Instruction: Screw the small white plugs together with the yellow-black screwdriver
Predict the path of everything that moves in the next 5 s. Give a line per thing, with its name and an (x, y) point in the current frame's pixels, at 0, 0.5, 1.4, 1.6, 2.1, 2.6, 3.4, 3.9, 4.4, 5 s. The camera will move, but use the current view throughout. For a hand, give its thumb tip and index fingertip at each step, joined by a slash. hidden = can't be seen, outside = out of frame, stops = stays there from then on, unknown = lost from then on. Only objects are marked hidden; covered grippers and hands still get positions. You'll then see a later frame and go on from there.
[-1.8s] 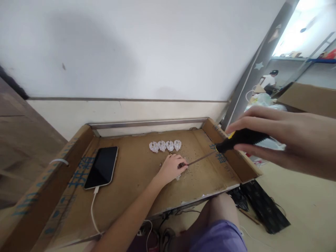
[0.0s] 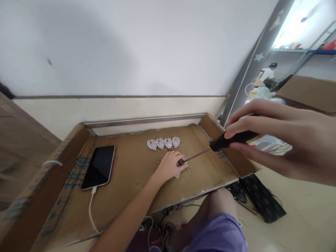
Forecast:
yellow-black screwdriver: (216, 144) (215, 143) (212, 141) (206, 134) (206, 132) (206, 136) (210, 138) (211, 137) (217, 140) (221, 138)

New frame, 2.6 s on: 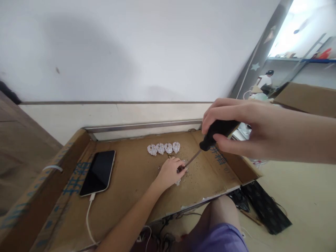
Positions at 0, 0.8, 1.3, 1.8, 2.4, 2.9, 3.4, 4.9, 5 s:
yellow-black screwdriver: (206, 143) (210, 145) (212, 144) (217, 148) (222, 145) (220, 146) (219, 147) (216, 149) (215, 149)
right hand: (210, 139)/(207, 136) (218, 139)/(212, 135) (225, 142)/(208, 129) (233, 152)/(218, 137) (242, 147)/(229, 139) (238, 149)/(225, 141) (233, 149)/(221, 142) (230, 149)/(219, 143) (230, 150)/(218, 145)

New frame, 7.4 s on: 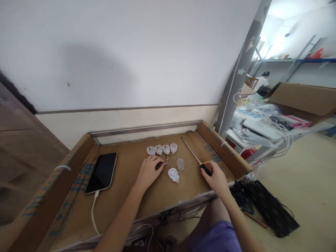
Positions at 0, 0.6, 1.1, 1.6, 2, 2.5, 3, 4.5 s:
yellow-black screwdriver: (202, 166) (202, 166) (201, 165) (202, 166) (202, 166) (202, 166) (202, 166) (226, 150)
left hand: (163, 164)/(165, 164) (161, 160)/(163, 160) (163, 162)/(164, 161) (181, 163)/(182, 164) (179, 166)/(180, 166) stops
right hand: (202, 166)/(204, 165) (201, 167)/(204, 165) (201, 166)/(204, 164) (201, 166)/(203, 164) (201, 166)/(204, 164) (201, 166)/(204, 164) (201, 166)/(204, 165) (248, 119)/(250, 135)

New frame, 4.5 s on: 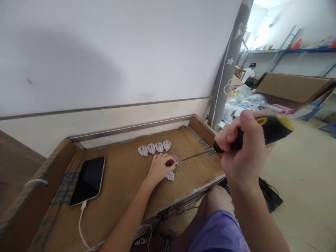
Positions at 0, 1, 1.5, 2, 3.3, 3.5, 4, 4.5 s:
yellow-black screwdriver: (218, 147) (187, 132) (180, 134) (180, 139) (181, 132) stops
right hand: (240, 112)/(243, 129) (195, 103)/(191, 98) (171, 123)/(168, 110) (169, 133)/(181, 118) (175, 127)/(180, 114) (175, 130)/(174, 110) (179, 127)/(178, 113) (172, 126)/(180, 113)

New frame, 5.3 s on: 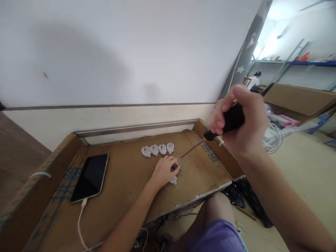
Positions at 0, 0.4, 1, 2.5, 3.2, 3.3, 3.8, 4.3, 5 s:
yellow-black screwdriver: (210, 135) (204, 142) (199, 144) (198, 143) (200, 143) (199, 144) (199, 144) (201, 142) (200, 146)
right hand: (229, 86)/(227, 113) (215, 103)/(221, 123) (206, 107)/(212, 125) (203, 108)/(209, 123) (206, 108)/(210, 122) (206, 107)/(210, 122) (207, 107)/(211, 123) (211, 105)/(216, 121) (209, 111)/(213, 127)

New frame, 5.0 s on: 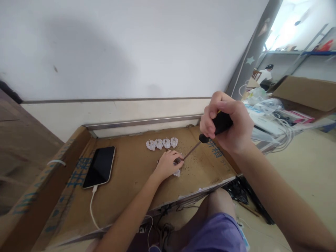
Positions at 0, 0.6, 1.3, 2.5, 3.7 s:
yellow-black screwdriver: (205, 137) (197, 126) (205, 130) (206, 133) (205, 134)
right hand: (215, 101)/(219, 117) (195, 109)/(193, 91) (207, 116)/(204, 103) (203, 120)/(214, 109) (200, 120)/(209, 114)

